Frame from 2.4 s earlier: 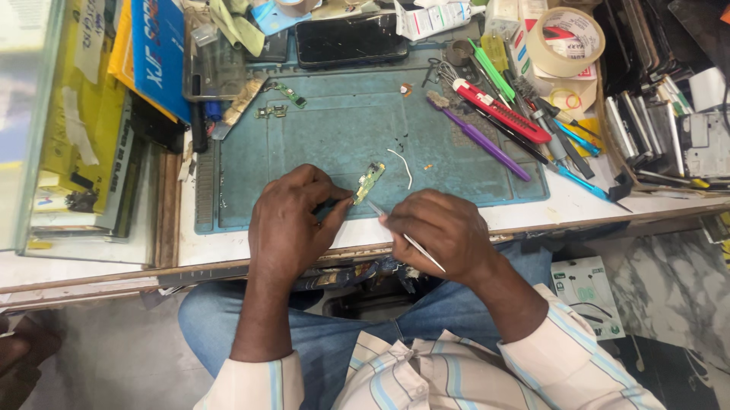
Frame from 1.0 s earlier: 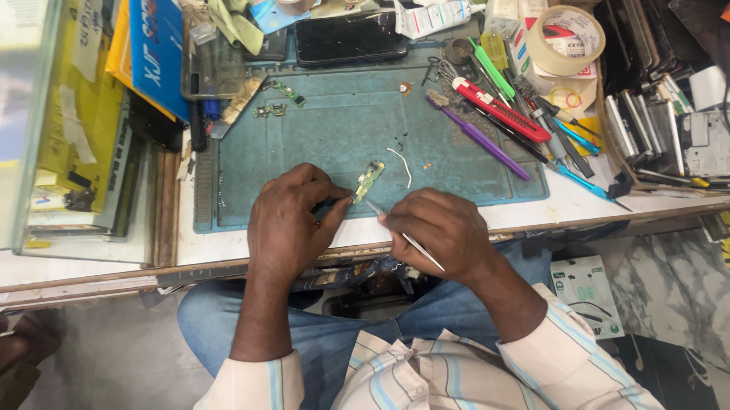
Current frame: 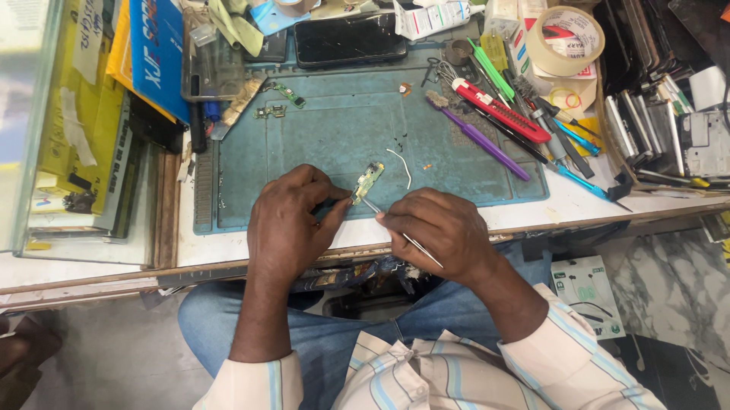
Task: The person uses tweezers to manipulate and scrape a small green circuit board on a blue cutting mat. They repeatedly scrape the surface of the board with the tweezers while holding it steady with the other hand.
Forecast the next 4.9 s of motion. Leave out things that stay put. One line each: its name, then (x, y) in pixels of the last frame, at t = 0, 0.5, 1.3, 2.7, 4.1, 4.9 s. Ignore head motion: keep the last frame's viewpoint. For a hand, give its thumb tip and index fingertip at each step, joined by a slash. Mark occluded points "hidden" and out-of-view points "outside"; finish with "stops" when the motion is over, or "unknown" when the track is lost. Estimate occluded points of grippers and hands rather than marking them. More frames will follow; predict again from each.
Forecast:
metal tweezers: (401, 232) (403, 228) (450, 205) (427, 228) stops
left hand: (345, 206)/(340, 197) (346, 206)/(341, 197) (365, 203)/(351, 187) (362, 194)/(359, 181) stops
right hand: (393, 231)/(383, 219) (393, 228)/(387, 215) (436, 199)/(434, 179) (414, 226)/(408, 210) stops

